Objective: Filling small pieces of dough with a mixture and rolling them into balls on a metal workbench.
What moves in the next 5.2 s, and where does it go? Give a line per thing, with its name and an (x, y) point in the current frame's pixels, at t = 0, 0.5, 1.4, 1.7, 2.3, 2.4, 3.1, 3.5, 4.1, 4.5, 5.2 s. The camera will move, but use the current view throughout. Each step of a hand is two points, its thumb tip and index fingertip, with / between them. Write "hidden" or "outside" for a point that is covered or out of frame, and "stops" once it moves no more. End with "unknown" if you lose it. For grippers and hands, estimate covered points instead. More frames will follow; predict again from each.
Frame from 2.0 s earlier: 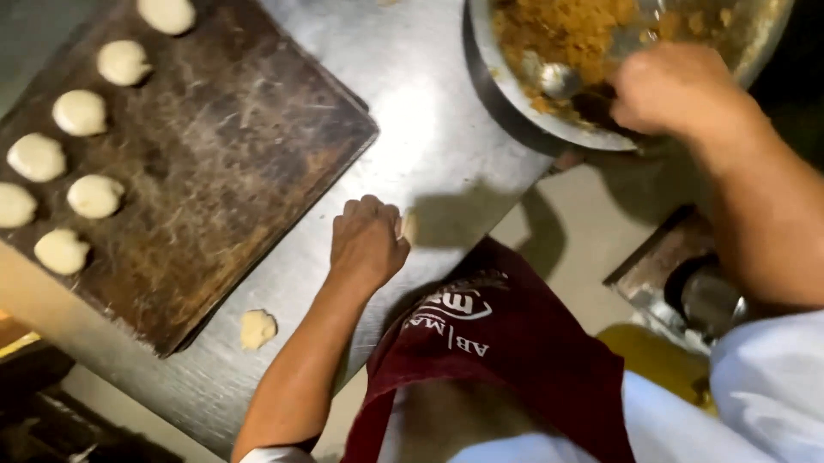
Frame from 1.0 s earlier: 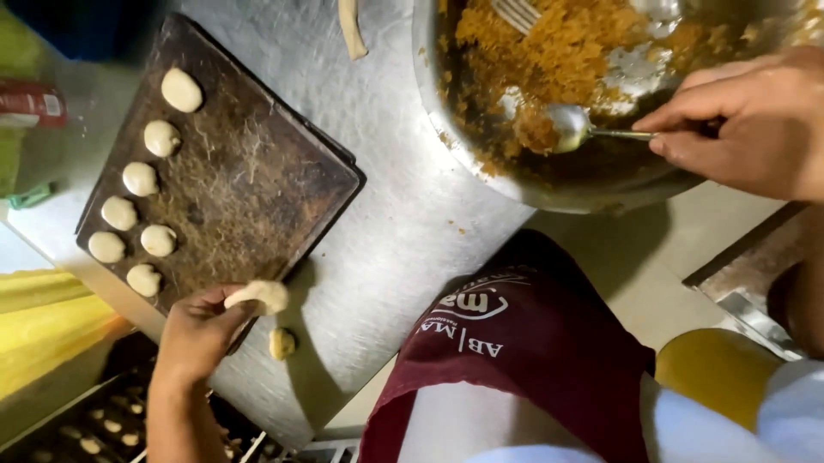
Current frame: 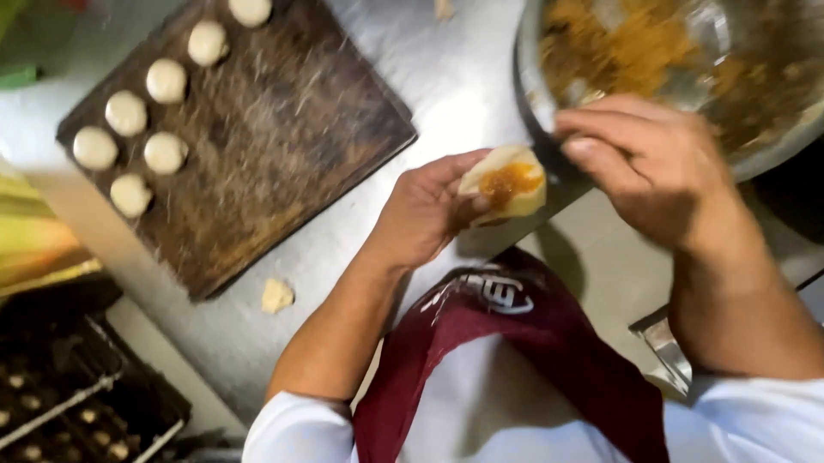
small dough piece: (505, 184) (429, 214) (448, 203) (456, 204) (351, 122) (244, 83) hidden hidden (207, 130) stops
small dough piece: (277, 296) (277, 296) (277, 296) (277, 296) (277, 296) (277, 296) (378, 214) (402, 242) (404, 226) (388, 235) (464, 186)
metal spoon: hidden hidden (609, 130) (609, 130) hidden hidden hidden hidden (649, 125) (701, 125) (655, 120)
left hand: (489, 203)/(495, 158) (390, 266)/(386, 193) (441, 220)/(437, 191) (427, 214)/(432, 195) (205, 346)/(186, 335) (200, 352)/(186, 343) (312, 286)/(315, 272) (393, 264)/(397, 245) (397, 232)/(384, 217) (381, 242)/(377, 231) (301, 211)/(292, 210)
right hand: (573, 145)/(564, 127) (421, 230)/(415, 209) (438, 198)/(427, 178) (457, 192)/(432, 171) (299, 164)/(282, 122) (227, 142)/(175, 130) (370, 240)/(368, 211) (363, 224)/(363, 209) (675, 138)/(688, 142) (739, 168)/(736, 178) (688, 139)/(675, 129)

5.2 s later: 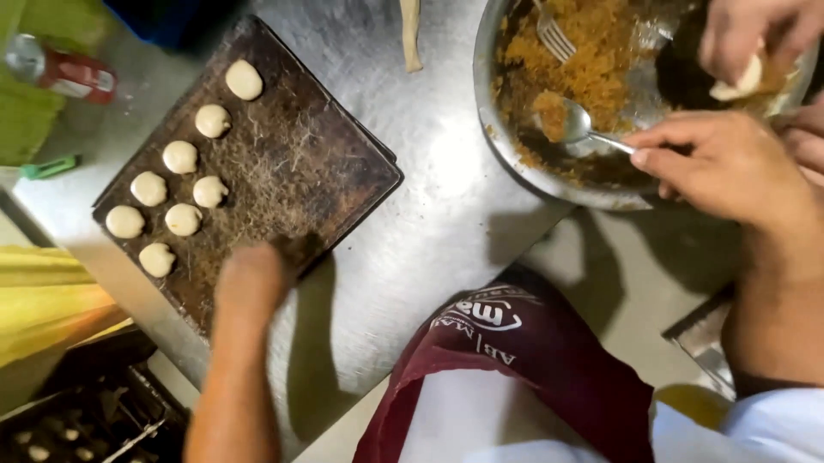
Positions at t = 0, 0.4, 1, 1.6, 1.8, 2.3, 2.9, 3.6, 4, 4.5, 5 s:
small dough piece: (438, 216) (487, 172) (473, 194) (374, 276) (412, 276) (451, 264) (447, 263) (256, 172) stops
small dough piece: hidden hidden hidden hidden hidden hidden hidden hidden hidden (482, 44) (453, 251)
metal spoon: (605, 139) (615, 154) (622, 140) (602, 161) (595, 168) (577, 186) hidden hidden hidden hidden hidden
left hand: (294, 257)/(288, 256) (445, 171)/(485, 161) (440, 211)/(461, 178) (345, 345)/(347, 254) (390, 304)/(391, 270) (432, 270)/(440, 274) (386, 293)/(380, 267) (313, 328)/(313, 318) (322, 271)/(321, 257) (419, 38)/outside (337, 313)/(339, 281)
right hand: (637, 153)/(627, 145) (637, 173)/(629, 156) (648, 168)/(651, 158) (380, 294)/(363, 279) (408, 273)/(400, 268) (448, 271)/(436, 245) (444, 278)/(437, 251) (273, 186)/(245, 170) outside (496, 10)/(511, 15) (470, 221)/(454, 219)

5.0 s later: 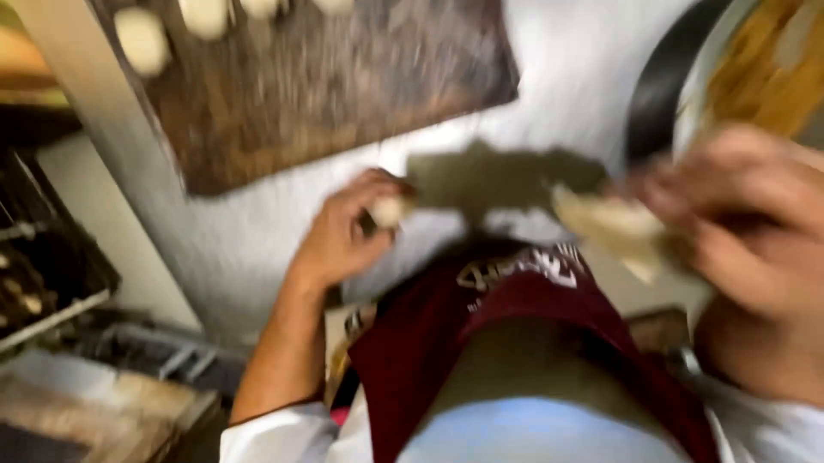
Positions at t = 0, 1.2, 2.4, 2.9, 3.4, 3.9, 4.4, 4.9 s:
small dough piece: (610, 229) (513, 202) (565, 175) (725, 156) (645, 162) (742, 165) (658, 200) (465, 197)
small dough piece: (388, 210) (343, 222) stops
metal spoon: hidden (729, 180) (771, 190) (805, 201) (722, 197) (731, 202) (739, 178) (746, 196)
left hand: (395, 225)/(410, 188) (501, 222)/(517, 202) (556, 177)/(555, 152) (698, 179)/(716, 146) (654, 193)/(638, 138) (721, 200)/(729, 145) (612, 226)/(646, 172) (460, 232)/(467, 191)
right hand: (661, 206)/(643, 194) (734, 181)/(734, 180) (813, 242)/(797, 212) outside (770, 238)/(758, 223) (763, 274)/(791, 245) (767, 209)/(764, 191) (475, 239)/(470, 218)

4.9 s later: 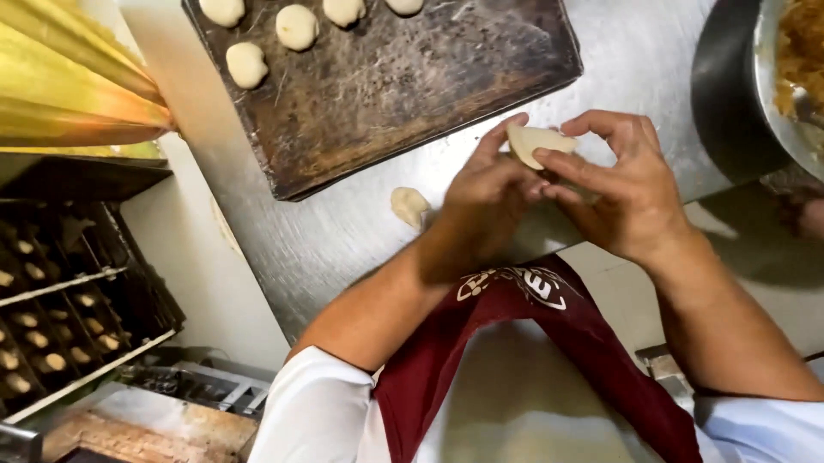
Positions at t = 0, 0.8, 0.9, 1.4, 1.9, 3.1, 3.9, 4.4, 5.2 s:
small dough piece: (539, 144) (577, 166) (577, 170) (573, 171) (532, 25) hidden outside stops
small dough piece: (411, 206) (411, 206) (411, 206) (411, 206) (411, 206) hidden (537, 196) (533, 163) (626, 84)
metal spoon: (811, 113) (811, 113) (811, 113) (811, 113) (811, 113) (811, 113) (812, 118) outside outside
left hand: (539, 174)/(540, 140) (559, 169)/(566, 176) (569, 174)/(579, 167) (542, 172)/(550, 148) (318, 211)/(314, 193) (542, 218)/(551, 196) (532, 187)/(536, 186) (564, 150)/(565, 138) (671, 67)/(656, 61)
right hand: (551, 187)/(548, 158) (599, 165)/(607, 112) (583, 157)/(592, 115) (589, 165)/(574, 135) (521, 42)/(530, 11) (544, 161)/(523, 152) outside outside outside

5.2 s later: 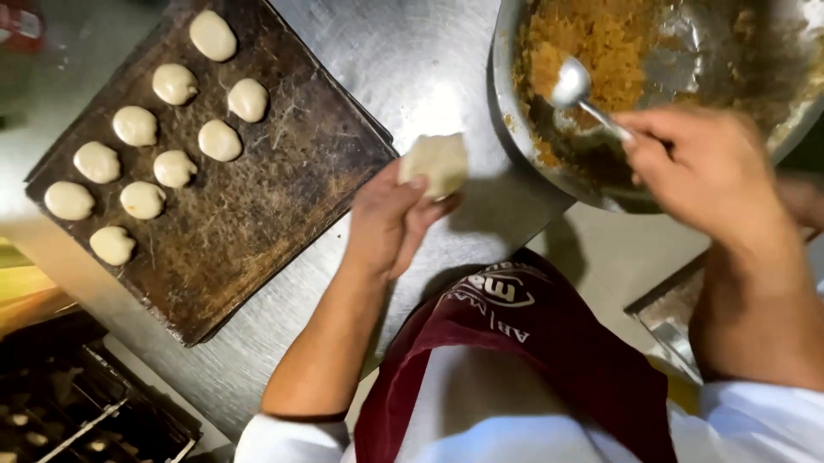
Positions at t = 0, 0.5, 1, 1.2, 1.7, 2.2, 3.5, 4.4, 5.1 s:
small dough piece: (434, 165) (522, 96) (435, 211) (406, 247) (361, 260) (422, 228) (110, 304) (149, 284) (149, 284)
metal spoon: (600, 116) (582, 121) (561, 143) (544, 149) (494, 168) (494, 168) hidden hidden hidden
left hand: (426, 183)/(435, 156) (508, 118)/(519, 93) (397, 248)/(416, 199) (367, 284)/(383, 238) (346, 336)/(330, 259) (411, 240)/(410, 248) (183, 410)/(164, 403) (318, 263)/(319, 251) outside
right hand: (635, 133)/(615, 117) (622, 172)/(617, 145) (589, 173)/(589, 175) (449, 204)/(464, 175) (378, 298)/(350, 280) (433, 226)/(435, 229) (114, 329)/(95, 346) outside outside

